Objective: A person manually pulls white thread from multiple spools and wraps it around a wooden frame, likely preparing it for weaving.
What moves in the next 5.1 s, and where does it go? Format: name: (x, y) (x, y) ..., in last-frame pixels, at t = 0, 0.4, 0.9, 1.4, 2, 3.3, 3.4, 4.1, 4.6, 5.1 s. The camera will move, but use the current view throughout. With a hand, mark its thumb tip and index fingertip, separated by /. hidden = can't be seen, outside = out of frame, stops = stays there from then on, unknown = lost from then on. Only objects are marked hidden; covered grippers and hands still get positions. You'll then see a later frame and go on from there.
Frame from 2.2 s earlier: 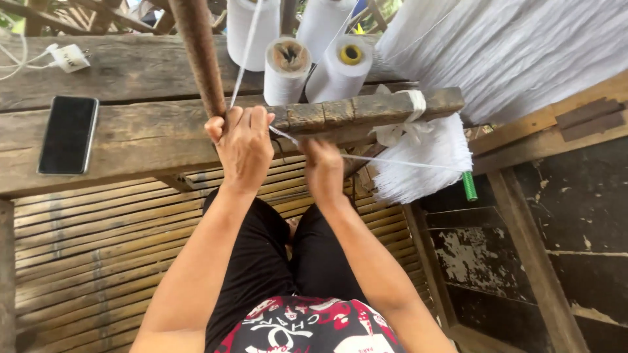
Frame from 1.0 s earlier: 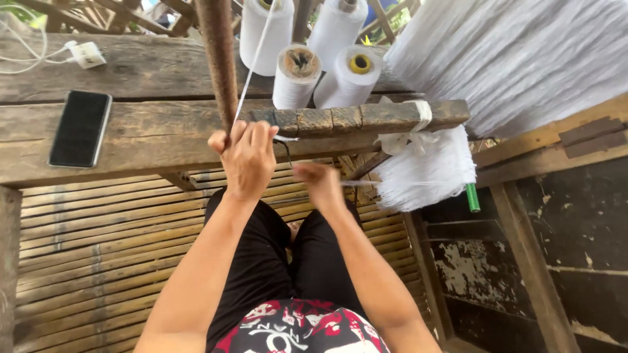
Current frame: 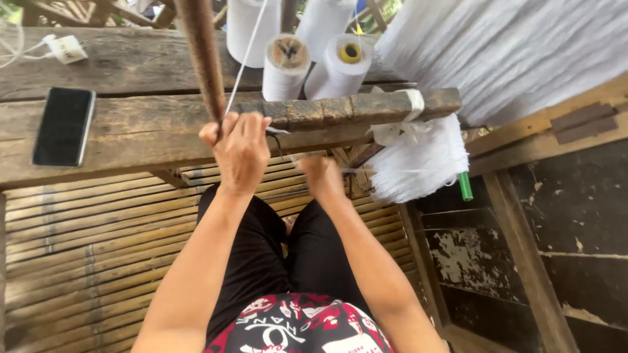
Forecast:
white thread strand: (277, 130) (296, 190) (296, 126) (294, 190) (285, 133) (254, 130) (270, 157) (281, 129) (314, 169) (332, 189)
left hand: (270, 119)/(260, 129) (280, 181)/(274, 191) (275, 107)/(264, 122) (296, 186)/(287, 196) (275, 111)/(265, 123) (287, 159)/(277, 170) (295, 187)/(288, 195) (275, 108)/(263, 121) (311, 177)/(311, 156) (336, 193)/(335, 186)
right hand: (308, 168)/(303, 173) (334, 190)/(337, 190) (336, 130)/(323, 129) (307, 184)/(304, 183) (320, 140)/(312, 146) (289, 171)/(281, 166) (298, 187)/(296, 185) (307, 157)/(301, 154) (320, 173)/(316, 173) (338, 187)/(349, 136)

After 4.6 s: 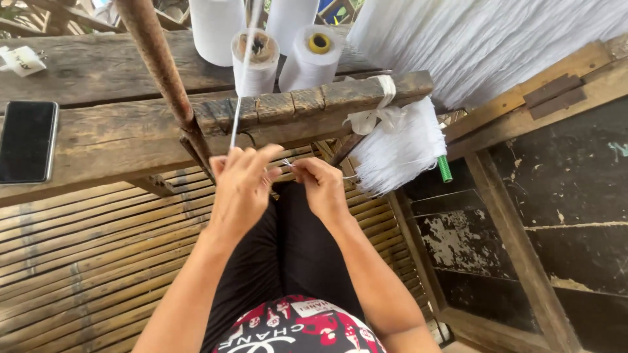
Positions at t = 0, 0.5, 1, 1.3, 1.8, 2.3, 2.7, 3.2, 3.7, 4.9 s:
white thread strand: (286, 163) (306, 182) (307, 170) (290, 174) (302, 197) (305, 208) (313, 199) (319, 153) (302, 153) (260, 119)
left hand: (282, 171)/(280, 150) (310, 186)/(308, 179) (259, 177)/(259, 184) (249, 177)/(249, 181) (292, 199)/(292, 201) (282, 207)/(283, 196) (302, 206)/(297, 205) (329, 206)/(326, 193) (315, 195)/(317, 169) (242, 107)/(232, 122)
right hand: (294, 167)/(289, 168) (312, 179)/(318, 126) (456, 153)/(453, 147) (426, 184)/(422, 181) (298, 201)/(294, 195) (294, 215)/(289, 211) (295, 215)/(291, 212) (362, 140)/(356, 130) (321, 191)/(314, 184) (291, 127)/(282, 129)

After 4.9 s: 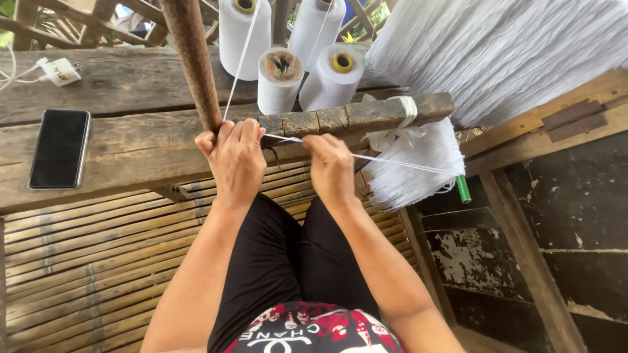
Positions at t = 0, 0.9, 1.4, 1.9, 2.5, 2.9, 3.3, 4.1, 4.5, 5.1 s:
white thread strand: (281, 137) (301, 202) (289, 136) (281, 145) (289, 171) (279, 141) (245, 130) (286, 136) (269, 140) (284, 179)
left hand: (264, 127)/(254, 140) (277, 196)/(273, 204) (266, 124)/(258, 137) (273, 137)/(267, 147) (228, 160)/(228, 171) (262, 125)/(254, 139) (278, 159)/(272, 170) (268, 121)/(261, 136) (263, 122)/(255, 136) (230, 172)/(228, 178)
right hand: (309, 145)/(301, 147) (379, 207)/(383, 211) (317, 141)/(310, 138) (273, 186)/(270, 184) (551, 175)/(544, 173) (307, 150)/(299, 153) (279, 176)/(272, 173) (317, 146)/(306, 146) (301, 180)/(292, 181) (478, 174)/(484, 182)

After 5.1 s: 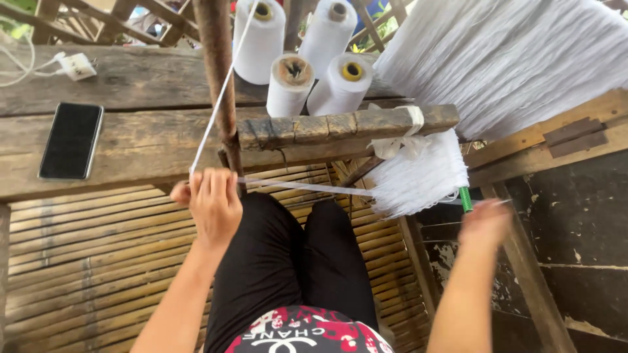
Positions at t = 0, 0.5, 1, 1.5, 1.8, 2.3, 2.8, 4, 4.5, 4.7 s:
white thread strand: (285, 184) (292, 139) (261, 153) (298, 168) (289, 144) (249, 133) (294, 172) (264, 161) (291, 180) (298, 145)
left hand: (232, 174)/(230, 181) (275, 126)/(265, 139) (292, 187)/(291, 200) (242, 152)/(242, 164) (274, 130)/(265, 141) (282, 162)/(278, 173) (239, 161)/(235, 167) (298, 185)/(295, 195) (236, 166)/(235, 175) (271, 128)/(264, 141)
right hand: (476, 188)/(482, 197) (324, 146)/(315, 148) (294, 188)/(290, 182) (565, 178)/(563, 180) (321, 155)/(310, 156) (287, 179)/(278, 175) (555, 172)/(542, 176) (302, 191)/(297, 186) (540, 188)/(533, 196) (348, 147)/(335, 142)

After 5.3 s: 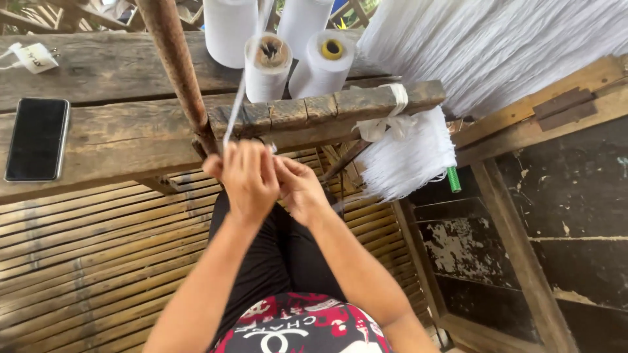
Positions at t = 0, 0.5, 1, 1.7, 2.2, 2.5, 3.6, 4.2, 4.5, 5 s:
white thread strand: (233, 123) (277, 163) (234, 125) (272, 131) (280, 197) (277, 147) (271, 131) (254, 147) (276, 178) (276, 130)
left hand: (271, 147)/(265, 159) (221, 153)/(218, 163) (265, 153)/(262, 160) (251, 115)/(243, 128) (250, 191)/(245, 198) (228, 136)/(223, 144) (253, 120)/(245, 129) (282, 178)/(276, 186) (231, 170)/(225, 179) (258, 113)/(251, 127)
right hand: (276, 160)/(268, 158) (528, 157)/(519, 162) (264, 169)/(261, 166) (299, 138)/(290, 139) (355, 203)/(359, 207) (499, 164)/(465, 144) (297, 139)/(291, 139) (290, 173)/(286, 172) (447, 187)/(444, 195) (305, 139)/(297, 142)

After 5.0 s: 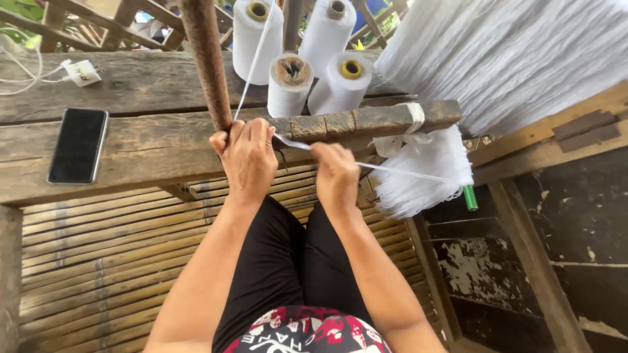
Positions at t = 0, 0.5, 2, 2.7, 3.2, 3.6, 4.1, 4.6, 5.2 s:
white thread strand: (289, 142) (274, 163) (299, 138) (299, 201) (291, 143) (298, 208) (298, 139) (303, 209) (284, 136)
left hand: (272, 126)/(265, 139) (301, 195)/(296, 204) (278, 125)/(268, 139) (267, 194)/(263, 201) (276, 126)/(266, 139) (292, 205)/(286, 213) (271, 124)/(263, 135) (285, 203)/(280, 210) (273, 121)/(266, 135)
right hand: (317, 152)/(308, 154) (298, 204)/(291, 197) (327, 143)/(319, 145) (388, 211)/(396, 210) (317, 155)/(310, 158) (312, 203)/(310, 201) (350, 141)/(334, 141) (335, 211)/(336, 210) (319, 156)/(311, 154)

